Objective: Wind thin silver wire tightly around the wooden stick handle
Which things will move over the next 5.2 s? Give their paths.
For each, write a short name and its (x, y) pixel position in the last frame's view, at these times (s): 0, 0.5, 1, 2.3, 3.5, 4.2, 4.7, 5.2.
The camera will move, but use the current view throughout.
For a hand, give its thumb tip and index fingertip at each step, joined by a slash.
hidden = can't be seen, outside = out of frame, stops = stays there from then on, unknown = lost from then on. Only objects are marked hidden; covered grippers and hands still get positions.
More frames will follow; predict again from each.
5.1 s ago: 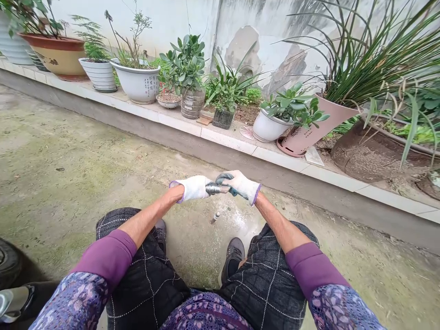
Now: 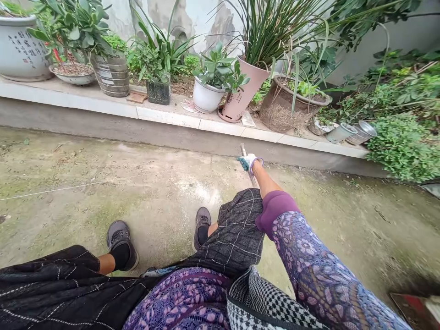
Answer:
wooden stick with thick silver wire coil: hidden hidden (58, 161) (149, 171) (143, 177) (143, 176) (129, 175) (134, 160)
wooden stick with small wire band: hidden hidden (196, 192) (185, 197) (183, 192) (179, 196) (181, 204) (176, 194)

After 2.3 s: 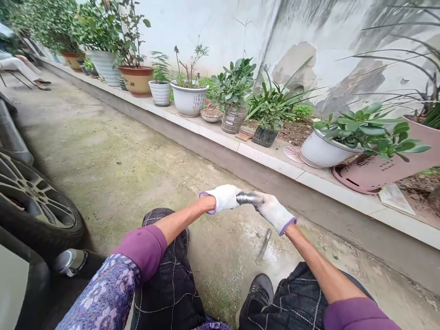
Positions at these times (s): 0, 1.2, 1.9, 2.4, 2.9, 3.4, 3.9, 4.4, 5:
wooden stick with thick silver wire coil: (238, 197) (230, 200) (231, 199) (220, 192) (231, 182) (240, 192) (225, 197) (226, 184) (236, 188)
wooden stick with small wire band: (264, 246) (264, 239) (259, 239) (259, 250) (258, 236) (224, 227) (249, 236) (240, 218) (246, 244)
left hand: (239, 204)/(238, 204) (235, 205)/(235, 206) (235, 201)/(235, 202) (230, 195)/(231, 195) (235, 186)/(236, 184) (244, 196)/(245, 196) (233, 199)/(233, 201) (232, 187)/(232, 187) (237, 196)/(239, 194)
right hand: (250, 201)/(246, 203) (254, 196)/(249, 197) (255, 197)/(250, 199) (243, 205)/(242, 207) (244, 203)/(239, 205) (256, 193)/(253, 193) (255, 200)/(250, 200) (242, 204)/(239, 206) (250, 196)/(248, 197)

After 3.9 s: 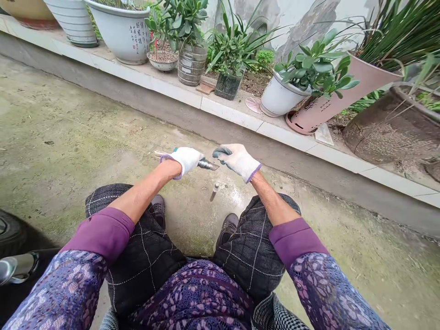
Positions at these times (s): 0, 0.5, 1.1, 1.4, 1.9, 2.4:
wooden stick with thick silver wire coil: (189, 160) (188, 147) (198, 149) (181, 152) (195, 141) (204, 166)
wooden stick with small wire band: (214, 192) (205, 178) (212, 199) (209, 194) (203, 185) (207, 202)
left hand: (197, 162)/(198, 163) (194, 149)/(195, 149) (200, 157)/(202, 155) (192, 152)/(192, 154) (200, 150)/(204, 146) (204, 173)/(207, 172)
right hand: (218, 158)/(213, 159) (205, 164)/(203, 166) (212, 154)/(210, 156) (211, 163)/(206, 164) (213, 149)/(210, 151) (214, 157)/(215, 159)

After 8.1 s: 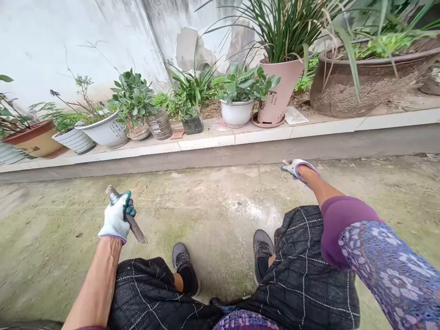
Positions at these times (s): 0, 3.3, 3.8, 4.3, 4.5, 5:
wooden stick with thick silver wire coil: (126, 214) hidden (187, 202) (183, 219) (188, 200) (180, 213)
wooden stick with small wire band: (292, 169) (228, 220) (231, 230) (214, 220) (210, 219) (223, 226)
right hand: (281, 169)/(288, 171) (201, 207)/(202, 210) (199, 197)/(200, 201) (205, 201)/(205, 204) (202, 194)/(201, 197) (204, 211)/(205, 215)

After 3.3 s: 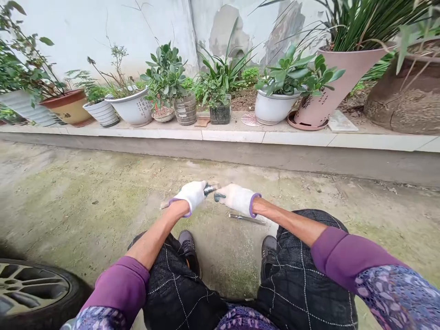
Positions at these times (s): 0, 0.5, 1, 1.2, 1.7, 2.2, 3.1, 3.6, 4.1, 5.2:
wooden stick with thick silver wire coil: hidden (205, 191) (198, 207) (206, 190) (194, 201) (206, 186) (207, 193) (200, 201) (208, 190) (179, 180)
wooden stick with small wire band: (246, 218) (249, 229) (231, 215) (226, 214) (239, 223) (225, 215) (226, 208) (233, 218) (225, 214) (240, 207)
right hand: (218, 199)/(219, 203) (218, 189)/(218, 193) (224, 194)/(223, 197) (222, 186)/(220, 190) (221, 204)/(221, 208) (219, 189)/(221, 194) (219, 190)/(222, 193) (225, 203)/(226, 207) (217, 190)/(220, 192) (214, 191)/(222, 185)

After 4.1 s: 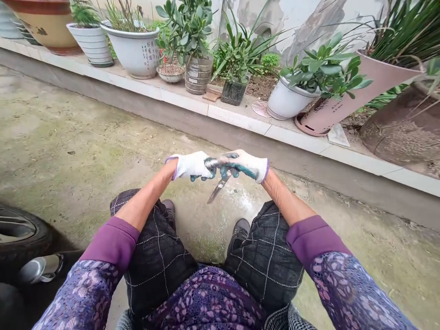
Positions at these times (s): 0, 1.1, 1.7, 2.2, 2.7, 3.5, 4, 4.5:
wooden stick with thick silver wire coil: (206, 163) (179, 145) (179, 167) (190, 151) (213, 184) (203, 172) (196, 164) (203, 187)
wooden stick with small wire band: (219, 188) (238, 183) (218, 173) (226, 184) (242, 172) (223, 175) (235, 171) (217, 167)
left hand: (210, 163)/(205, 165) (190, 126)/(185, 129) (193, 169)/(192, 171) (203, 156)/(201, 157) (219, 191)/(217, 190) unknown
right hand: (218, 164)/(218, 168) (217, 163)/(225, 160) (214, 176)/(210, 174) (211, 165)/(211, 166) (221, 152)/(224, 152) (206, 178)/(208, 177) (216, 152)/(223, 155) (209, 171)/(213, 171)

